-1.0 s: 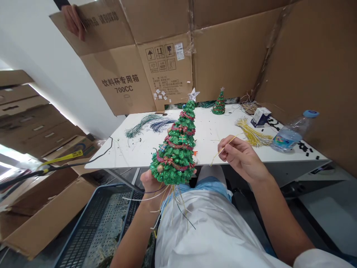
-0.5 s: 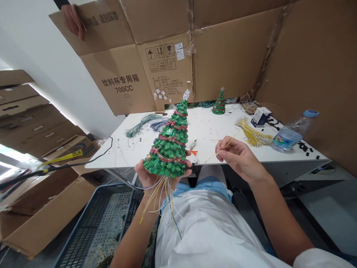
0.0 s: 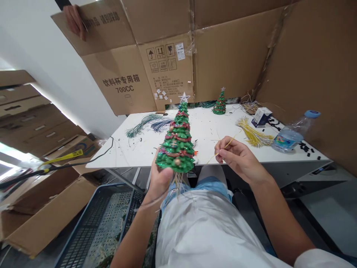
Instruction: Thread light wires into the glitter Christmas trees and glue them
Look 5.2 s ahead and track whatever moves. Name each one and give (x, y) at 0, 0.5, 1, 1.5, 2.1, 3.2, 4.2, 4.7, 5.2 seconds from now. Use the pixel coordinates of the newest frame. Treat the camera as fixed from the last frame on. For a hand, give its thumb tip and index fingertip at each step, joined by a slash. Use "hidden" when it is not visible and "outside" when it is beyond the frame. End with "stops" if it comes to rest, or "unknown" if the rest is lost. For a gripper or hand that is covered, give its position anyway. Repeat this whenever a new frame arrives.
green glitter Christmas tree: (178, 143) (188, 149) (188, 149) (193, 151) (188, 149) stops
yellow and white light wire: (222, 150) (233, 148) (238, 146) (239, 145) (237, 148) (238, 151) (244, 157) (243, 154) (237, 154)
left hand: (170, 167)/(169, 145) (200, 172)/(176, 147) (200, 173)/(176, 147) (203, 176)/(182, 149) (197, 174)/(175, 151) stops
right hand: (219, 151)/(222, 151) (218, 156)/(220, 156) (216, 158)/(218, 157) (217, 154)/(220, 155) (215, 160)/(218, 159) (213, 165)/(215, 163) (210, 172)/(211, 170) (210, 170)/(211, 167) (209, 163)/(211, 162)

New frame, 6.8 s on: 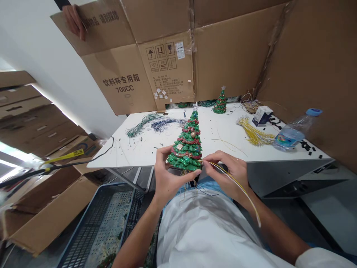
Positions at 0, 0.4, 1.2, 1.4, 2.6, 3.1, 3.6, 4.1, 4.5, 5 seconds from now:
green glitter Christmas tree: (187, 147) (188, 147) (188, 148) (189, 148) (192, 151) (192, 152) (187, 149) (184, 148) (185, 147) (163, 138)
yellow and white light wire: (239, 185) (238, 187) (235, 186) (235, 189) (250, 191) (261, 187) (228, 149) (223, 145) stops
left hand: (200, 171)/(175, 149) (200, 172)/(175, 149) (200, 172)/(176, 150) (201, 174)/(176, 150) (197, 185)/(177, 154) (192, 186)/(177, 154) (190, 179)/(172, 152) (186, 175)/(171, 154) (195, 176)/(172, 151) (175, 162)/(150, 142)
right hand: (205, 162)/(204, 164) (205, 163)/(204, 166) (202, 164)/(203, 168) (202, 165)/(203, 169) (208, 173)/(210, 175) (216, 164)/(218, 166) (229, 139)/(229, 136) (228, 141)/(227, 135) (193, 160)/(196, 157) (201, 150)/(199, 151)

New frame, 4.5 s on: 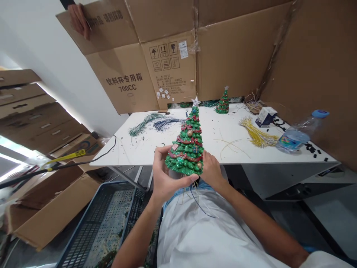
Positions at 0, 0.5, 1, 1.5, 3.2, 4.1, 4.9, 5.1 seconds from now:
green glitter Christmas tree: (187, 147) (165, 137) (164, 142) (166, 143) (165, 142) (166, 141) (169, 144) (169, 143)
white hot glue gun: hidden (208, 140) (194, 154) (193, 157) (191, 162) (191, 154) stops
left hand: (197, 176)/(174, 151) (178, 162)/(153, 142) (168, 162)/(155, 142) (168, 162)/(155, 143) (170, 163)/(154, 142) (168, 181)/(149, 144) (168, 186)/(153, 147) (168, 184)/(154, 148)
right hand: (195, 160)/(197, 157) (203, 150)/(201, 151) (194, 164)/(188, 165) (190, 163)/(189, 168) (188, 169)/(187, 169) (193, 157)/(192, 150) (192, 158)/(193, 150) (191, 160)/(192, 150)

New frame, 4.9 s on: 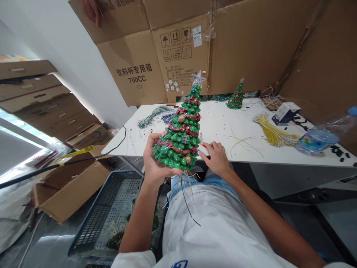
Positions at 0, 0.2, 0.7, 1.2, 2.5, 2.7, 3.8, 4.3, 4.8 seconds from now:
green glitter Christmas tree: (182, 135) (182, 134) (182, 133) (183, 134) (209, 143) (210, 143) (205, 142) stops
yellow and white light wire: (239, 141) (239, 141) (239, 141) (236, 143) (251, 134) (249, 135) (271, 154) (277, 157) (292, 166)
left hand: (181, 177)/(165, 138) (180, 176)/(165, 138) (182, 175)/(165, 138) (182, 172)/(168, 136) (181, 149)/(198, 141) (183, 150)/(199, 143) (213, 172)/(187, 145) (215, 173)/(188, 145) (215, 175)/(188, 145)
right hand: (201, 152)/(202, 144) (199, 154)/(200, 145) (198, 155)/(200, 145) (238, 142)/(233, 143) (231, 139)/(233, 138) (225, 146)/(227, 146) (244, 155)/(250, 161) (233, 163)/(231, 164) (223, 164)/(220, 166)

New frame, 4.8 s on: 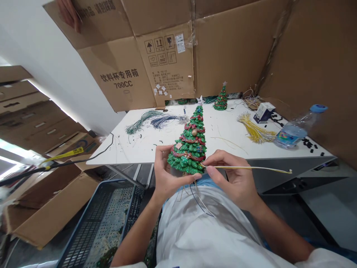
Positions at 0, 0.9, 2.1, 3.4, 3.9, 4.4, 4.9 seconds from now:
yellow and white light wire: (248, 167) (255, 186) (247, 187) (246, 185) (243, 174) (236, 179) (247, 181)

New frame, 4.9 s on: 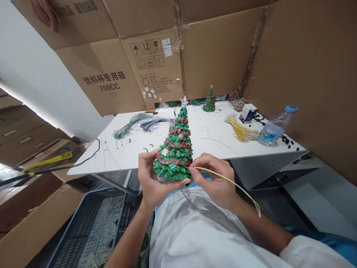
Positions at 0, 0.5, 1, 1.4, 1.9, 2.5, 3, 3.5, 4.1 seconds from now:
green glitter Christmas tree: (176, 149) (174, 147) (175, 148) (176, 149) (182, 153) (185, 155) (182, 158) (183, 159) (184, 157)
yellow and white light wire: (231, 182) (226, 177) (227, 175) (221, 173) (216, 175) (218, 165) (216, 173) (218, 169) (220, 165)
left hand: (190, 182)/(160, 153) (188, 178)/(159, 153) (188, 177)/(160, 152) (188, 177)/(160, 152) (192, 175)/(169, 152) (175, 164)/(169, 159) (181, 167)/(185, 171) (180, 169)/(185, 172) (175, 169)/(176, 174)
right hand: (191, 169)/(191, 171) (191, 170)/(193, 169) (189, 168)/(191, 170) (188, 172)/(192, 167) (193, 146)/(177, 152) (192, 146)/(181, 151) (190, 148)/(174, 156) (191, 148)/(176, 154) (193, 146)/(178, 153)

